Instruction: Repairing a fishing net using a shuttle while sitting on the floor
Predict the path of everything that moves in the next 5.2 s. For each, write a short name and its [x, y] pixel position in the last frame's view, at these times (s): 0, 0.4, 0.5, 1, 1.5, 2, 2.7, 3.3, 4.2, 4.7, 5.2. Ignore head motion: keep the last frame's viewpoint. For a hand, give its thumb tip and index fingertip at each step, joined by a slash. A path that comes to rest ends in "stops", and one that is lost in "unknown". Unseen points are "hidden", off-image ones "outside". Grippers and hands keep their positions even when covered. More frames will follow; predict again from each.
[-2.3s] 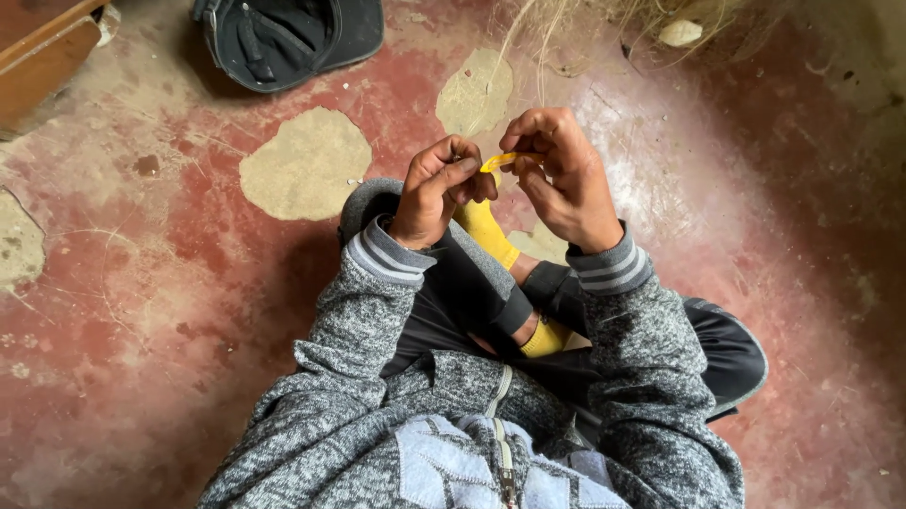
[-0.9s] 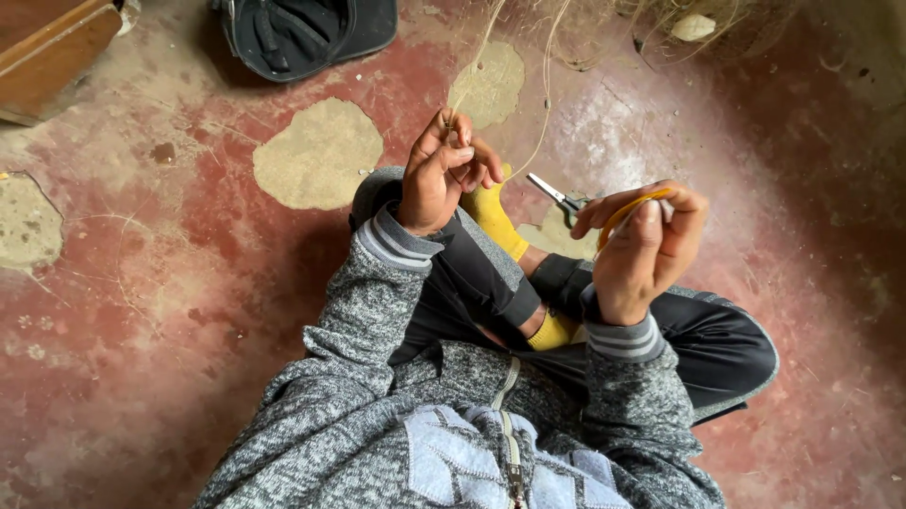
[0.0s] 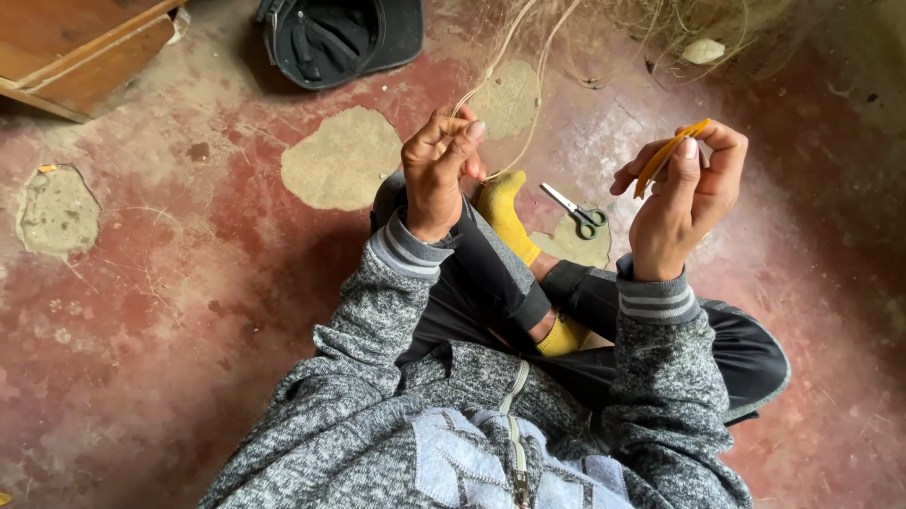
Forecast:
yellow netting shuttle: [667, 151] [681, 164] [686, 166] [701, 183] [694, 229] [733, 254] [829, 264] [544, 149] [517, 168] [613, 169] [729, 138]
pale fishing net with edge cord: [595, 25] [607, 20] [606, 19] [619, 25] [621, 33] [617, 41] [629, 36] [608, 30] [605, 28] [617, 33] [600, 46]
left hand: [476, 130]/[472, 146] [459, 143]/[438, 162] [460, 142]/[437, 162] [456, 144]/[436, 162] [471, 141]/[471, 135] [475, 165]/[483, 156] [515, 170]/[508, 168] [480, 152]/[488, 155] [477, 159]/[486, 161] [475, 150]/[490, 161] [472, 175]/[484, 198]
right hand: [688, 142]/[687, 141] [701, 155]/[700, 153] [707, 156]/[706, 155] [723, 176]/[723, 171] [719, 226]/[720, 223] [767, 253]/[766, 245] [873, 264]/[875, 251] [562, 144]/[548, 145] [534, 163]/[526, 148] [625, 164]/[627, 154] [737, 141]/[747, 129]

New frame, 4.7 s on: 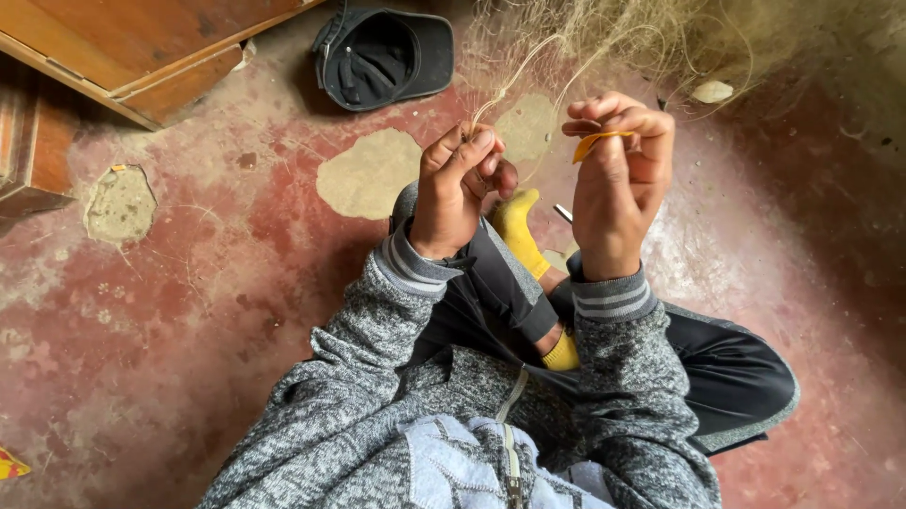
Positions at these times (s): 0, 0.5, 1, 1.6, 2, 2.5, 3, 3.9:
yellow netting shuttle: [599, 139] [700, 117] [585, 163] [614, 130] [594, 96] [581, 77] [578, 72] [619, 182]
pale fishing net with edge cord: [606, 35] [589, 41] [577, 37] [574, 38] [566, 35] [561, 26] [559, 21] [585, 42]
left hand: [486, 134]/[499, 145] [481, 150]/[491, 172] [462, 147]/[479, 170] [454, 146]/[471, 164] [441, 148]/[458, 172] [436, 154]/[453, 178] [437, 161]/[454, 183] [480, 165]/[483, 161]
right hand: [608, 133]/[610, 126] [707, 120]/[714, 108] [555, 171]/[556, 167] [575, 131]/[571, 135] [559, 84]/[557, 93] [551, 65]/[546, 75] [546, 55]/[541, 67] [561, 181]/[559, 167]

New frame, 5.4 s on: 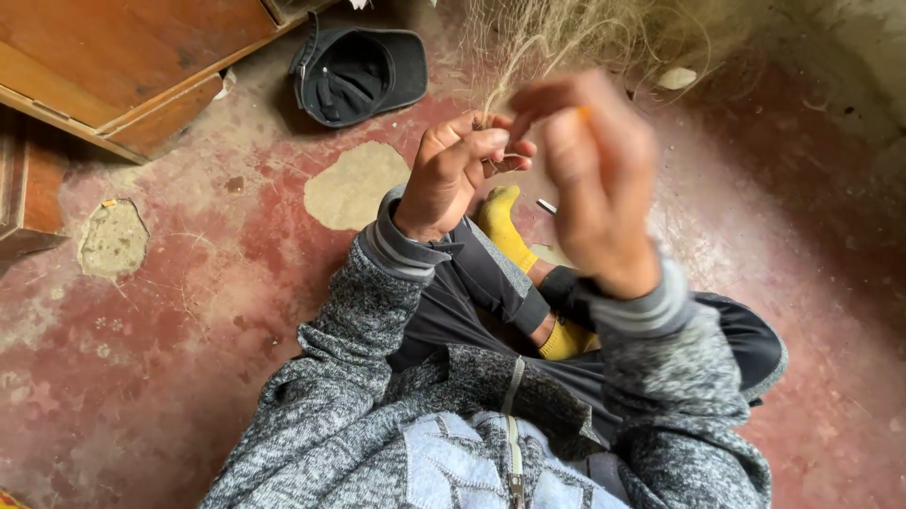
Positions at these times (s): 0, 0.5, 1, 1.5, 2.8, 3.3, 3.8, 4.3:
yellow netting shuttle: [583, 116] [456, 219] [466, 227] [571, 132] [502, 158] [635, 205] [640, 224] [573, 181]
left hand: [491, 138]/[506, 139] [490, 119]/[496, 135] [501, 124]/[511, 130] [494, 123]/[509, 126] [505, 127]/[518, 125] [490, 122]/[503, 121] [474, 113]/[489, 109] [469, 125]/[484, 114]
right hand: [551, 123]/[506, 117] [446, 215]/[444, 185] [463, 230]/[455, 195] [565, 134]/[549, 122] [516, 151]/[504, 144] [618, 201]/[622, 199] [606, 208]/[595, 195] [534, 167]/[522, 162]

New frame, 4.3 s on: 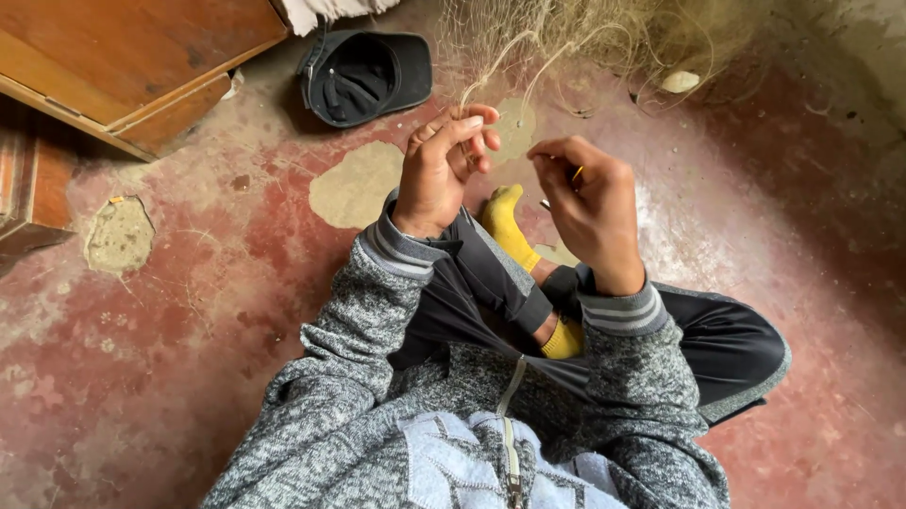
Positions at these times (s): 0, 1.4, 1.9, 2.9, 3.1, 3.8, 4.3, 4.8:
yellow netting shuttle: [578, 174] [579, 203] [563, 168] [632, 173] [654, 150] [645, 128] [658, 120] [621, 113]
pale fishing net with edge cord: [578, 31] [575, 35] [563, 37] [562, 42] [558, 42] [562, 32] [569, 31] [541, 1]
left hand: [475, 119]/[490, 108] [473, 116]/[478, 113] [460, 119]/[469, 117] [454, 115]/[458, 114] [455, 120]/[457, 116] [503, 135]/[499, 101] [500, 140]/[497, 111] [468, 125]/[469, 101]
right hand: [540, 160]/[528, 154] [553, 185]/[542, 186] [525, 158]/[525, 169] [578, 156]/[573, 156] [601, 127]/[592, 127] [599, 77]/[586, 81] [624, 72]/[609, 70] [583, 74]/[572, 76]

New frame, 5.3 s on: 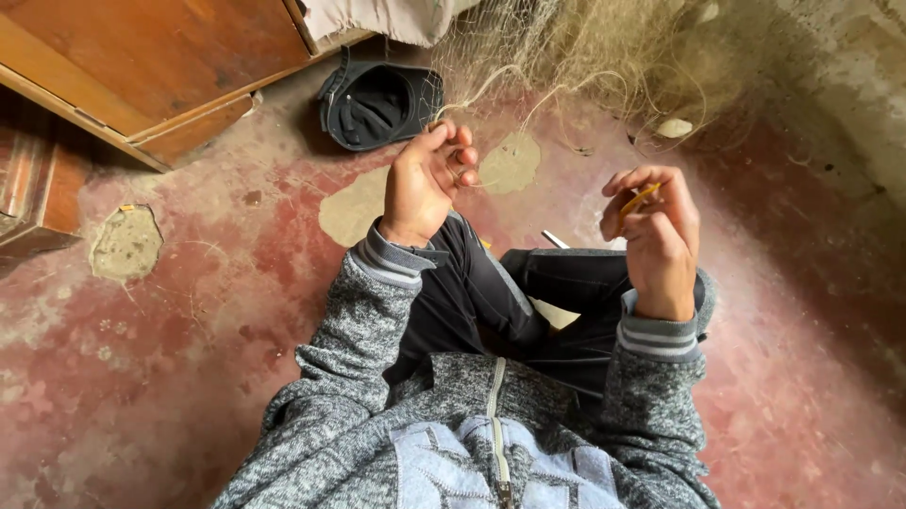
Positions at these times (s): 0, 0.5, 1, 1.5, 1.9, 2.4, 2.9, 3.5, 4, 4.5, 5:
yellow netting shuttle: [638, 199] [597, 160] [576, 155] [553, 148] [555, 207] [423, 367] [565, 214] [589, 240] [611, 244] [645, 254] [614, 302]
pale fishing net with edge cord: [578, 48] [656, 58] [654, 44] [614, 24] [629, 17] [640, 24] [644, 35] [649, 38] [650, 32] [637, 38] [634, 43]
left hand: [442, 127]/[450, 136] [473, 147]/[478, 164] [463, 155]/[473, 172] [441, 154]/[456, 173] [450, 169]/[466, 186] [491, 194]/[477, 185] [465, 175]/[474, 183] [478, 169]/[476, 175] [502, 202]/[504, 185] [505, 208]/[501, 207] [506, 200]/[506, 207]
right hand: [627, 213]/[629, 182] [599, 171]/[596, 136] [558, 123]/[549, 120] [558, 150]/[542, 130] [531, 215]/[533, 231] [457, 363]/[405, 376] [572, 207]/[557, 210] [583, 238]/[573, 233] [602, 232]/[586, 225] [663, 254]/[649, 245] [616, 296]/[599, 296]

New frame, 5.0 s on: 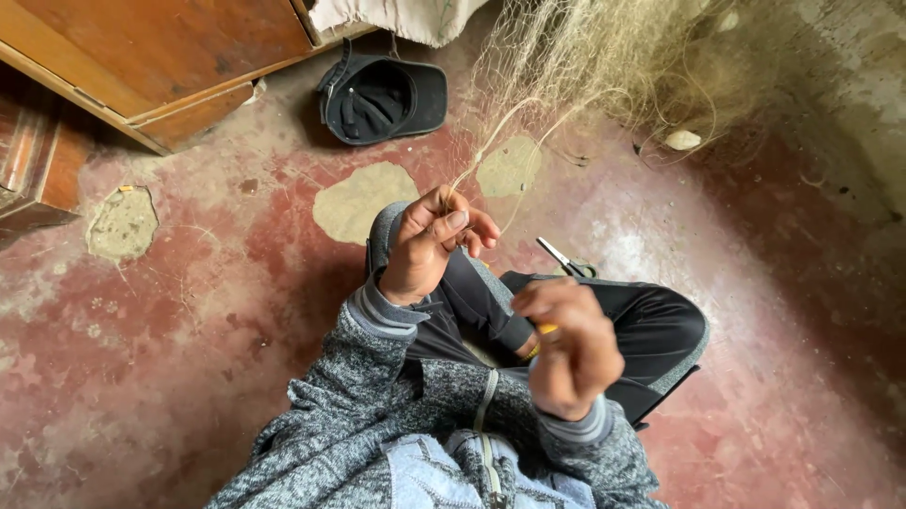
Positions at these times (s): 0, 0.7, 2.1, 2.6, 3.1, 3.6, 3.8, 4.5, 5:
yellow netting shuttle: [548, 329] [383, 336] [567, 226] [570, 226] [572, 229] [583, 249] [587, 259] [597, 242] [575, 209]
pale fishing net with edge cord: [597, 57] [600, 59] [596, 59] [587, 57] [587, 60] [602, 62] [600, 67] [593, 57] [564, 32]
left hand: [460, 212]/[463, 218] [482, 246]/[484, 237] [479, 199]/[482, 209] [466, 195]/[472, 209] [482, 203]/[482, 214] [457, 211]/[479, 224] [452, 212]/[477, 224] [457, 206]/[477, 217] [430, 179]/[459, 191]
right hand: [551, 324]/[532, 322] [386, 334]/[372, 334] [516, 202]/[515, 206] [536, 205]/[533, 211] [536, 208]/[534, 211] [547, 221]/[542, 224] [551, 229]/[548, 230] [561, 215]/[556, 218] [540, 186]/[536, 191]

